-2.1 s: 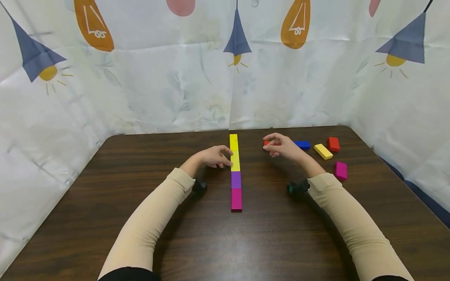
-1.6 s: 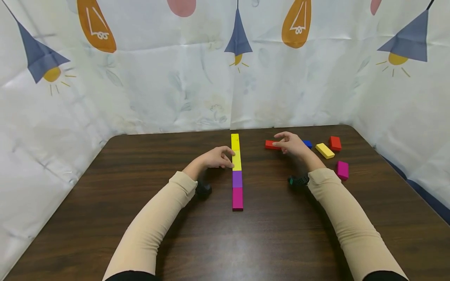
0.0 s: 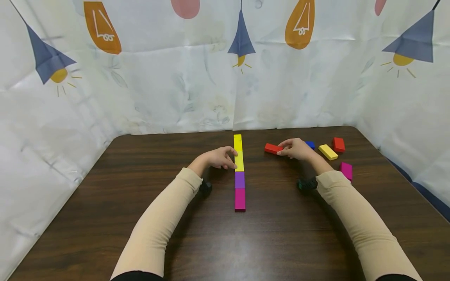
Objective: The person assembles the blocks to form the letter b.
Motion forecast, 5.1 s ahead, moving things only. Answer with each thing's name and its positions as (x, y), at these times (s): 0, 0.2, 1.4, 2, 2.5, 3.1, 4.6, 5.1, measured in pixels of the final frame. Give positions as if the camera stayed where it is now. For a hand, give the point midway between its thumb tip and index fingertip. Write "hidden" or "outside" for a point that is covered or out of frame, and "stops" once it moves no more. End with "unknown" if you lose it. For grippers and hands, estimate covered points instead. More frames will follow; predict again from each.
red rectangular block: (274, 149) (272, 150) (257, 159) (254, 161) stops
right hand: (273, 150) (272, 151) (257, 160) (252, 162) (251, 163) (251, 162) (252, 161) (262, 155)

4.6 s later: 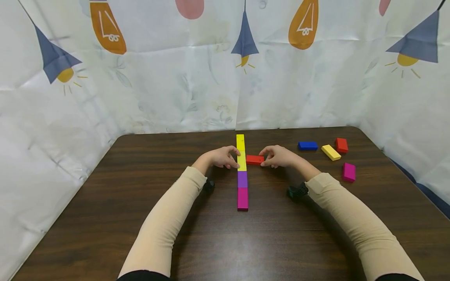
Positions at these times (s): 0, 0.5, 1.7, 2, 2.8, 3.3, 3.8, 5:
pale yellow rectangular block: (331, 153) (331, 153) (331, 153) (331, 153) (330, 153) (330, 152) (329, 151) (318, 149)
right hand: (254, 161) (265, 155) (315, 145) (324, 147) (330, 152) (329, 154) (329, 153) (315, 151)

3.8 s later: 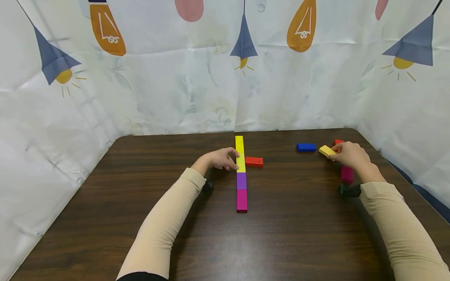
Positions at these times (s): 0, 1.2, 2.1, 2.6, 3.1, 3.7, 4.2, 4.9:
pale yellow rectangular block: (328, 152) (316, 150) (296, 153) (285, 157) (280, 159) (276, 162) (274, 164) (273, 165)
right hand: (327, 154) (313, 153) (293, 155) (282, 159) (277, 161) (272, 164) (270, 166) (269, 167)

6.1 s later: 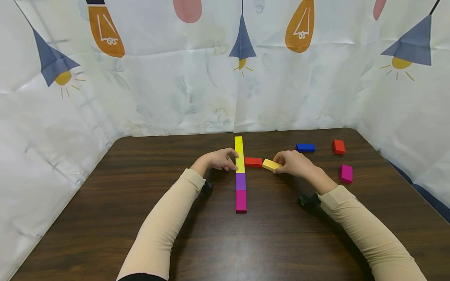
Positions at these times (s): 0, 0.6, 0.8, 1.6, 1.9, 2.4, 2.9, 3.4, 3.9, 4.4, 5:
right hand: (268, 168) (268, 169) (268, 169) (269, 170) (270, 170) (280, 166) (300, 161) (322, 164) (337, 171) (343, 173) (343, 175)

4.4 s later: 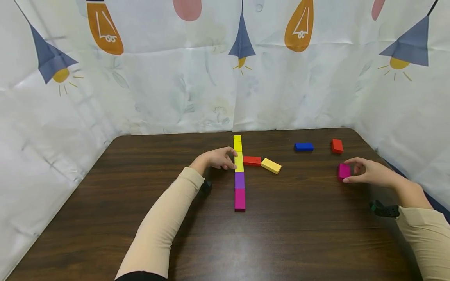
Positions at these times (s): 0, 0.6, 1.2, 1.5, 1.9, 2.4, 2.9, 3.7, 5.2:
magenta rectangular block: (345, 172) (345, 173) (341, 169) (333, 168) (322, 168) (309, 169) (297, 171) (288, 178) (285, 181)
right hand: (341, 172) (341, 174) (336, 171) (329, 170) (317, 170) (304, 170) (293, 173) (283, 181) (280, 184)

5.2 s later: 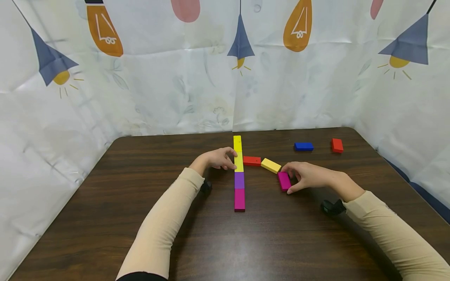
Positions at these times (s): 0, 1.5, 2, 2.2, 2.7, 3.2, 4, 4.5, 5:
right hand: (280, 184) (279, 184) (279, 184) (279, 184) (279, 184) (283, 175) (298, 147) (300, 145) (302, 145)

